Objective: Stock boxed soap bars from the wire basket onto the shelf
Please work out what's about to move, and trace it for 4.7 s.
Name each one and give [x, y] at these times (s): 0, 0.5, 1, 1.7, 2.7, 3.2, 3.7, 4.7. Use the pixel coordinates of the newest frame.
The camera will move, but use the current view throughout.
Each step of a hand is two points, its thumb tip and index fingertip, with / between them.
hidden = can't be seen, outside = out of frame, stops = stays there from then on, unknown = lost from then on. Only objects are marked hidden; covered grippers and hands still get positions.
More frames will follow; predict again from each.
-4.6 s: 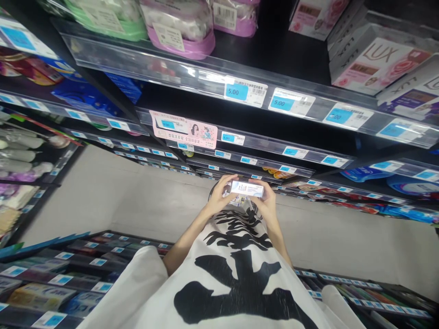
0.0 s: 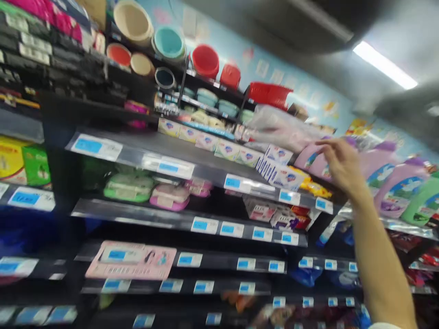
right hand: [325, 147]/[316, 144] outside outside outside outside outside outside outside

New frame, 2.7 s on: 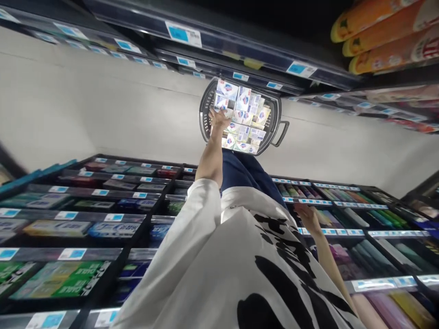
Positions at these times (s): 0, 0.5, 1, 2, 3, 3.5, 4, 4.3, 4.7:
white and blue soap box: [222, 103] [222, 121] [222, 138] [303, 165] [311, 199] [319, 187] [362, 214] [423, 235] [415, 231]
right hand: [295, 208]/[293, 206] [288, 201]/[287, 199] [282, 200]/[280, 197] [324, 192]/[333, 165] [345, 202]/[322, 202] [319, 198]/[327, 166] [368, 233]/[363, 175] outside/[390, 200] [438, 232]/[378, 196]

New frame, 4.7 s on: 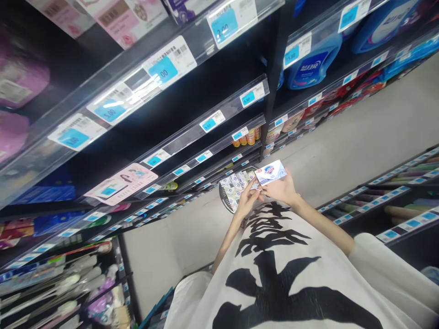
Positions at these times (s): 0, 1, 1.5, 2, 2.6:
white and blue soap box: [270, 173] [263, 181] [248, 183] stops
left hand: [260, 191]/[256, 177] [265, 191]/[255, 174] [258, 187]/[243, 177] stops
right hand: [278, 167]/[256, 174] [269, 180]/[254, 181] [265, 181]/[255, 174] [265, 182]/[259, 172] [262, 190]/[257, 174]

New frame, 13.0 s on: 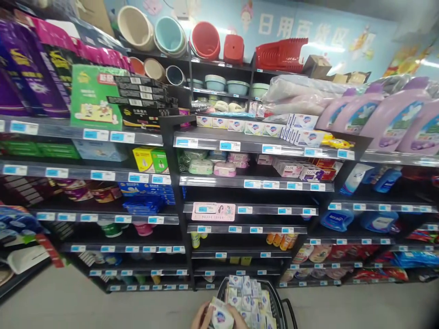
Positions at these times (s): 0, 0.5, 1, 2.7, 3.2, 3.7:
white and green soap box: [223, 310] [223, 317] outside outside [215, 325] [234, 307]

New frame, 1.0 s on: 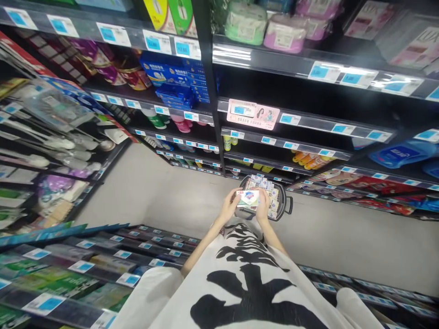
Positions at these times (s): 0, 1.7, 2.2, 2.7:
white and green soap box: [249, 198] [240, 200] [246, 196] [261, 191]
left hand: [240, 194]/[243, 190] [238, 209]/[239, 194] unknown
right hand: [260, 190]/[253, 191] [245, 194]/[242, 193] [250, 194]/[250, 189] [273, 188]/[269, 186]

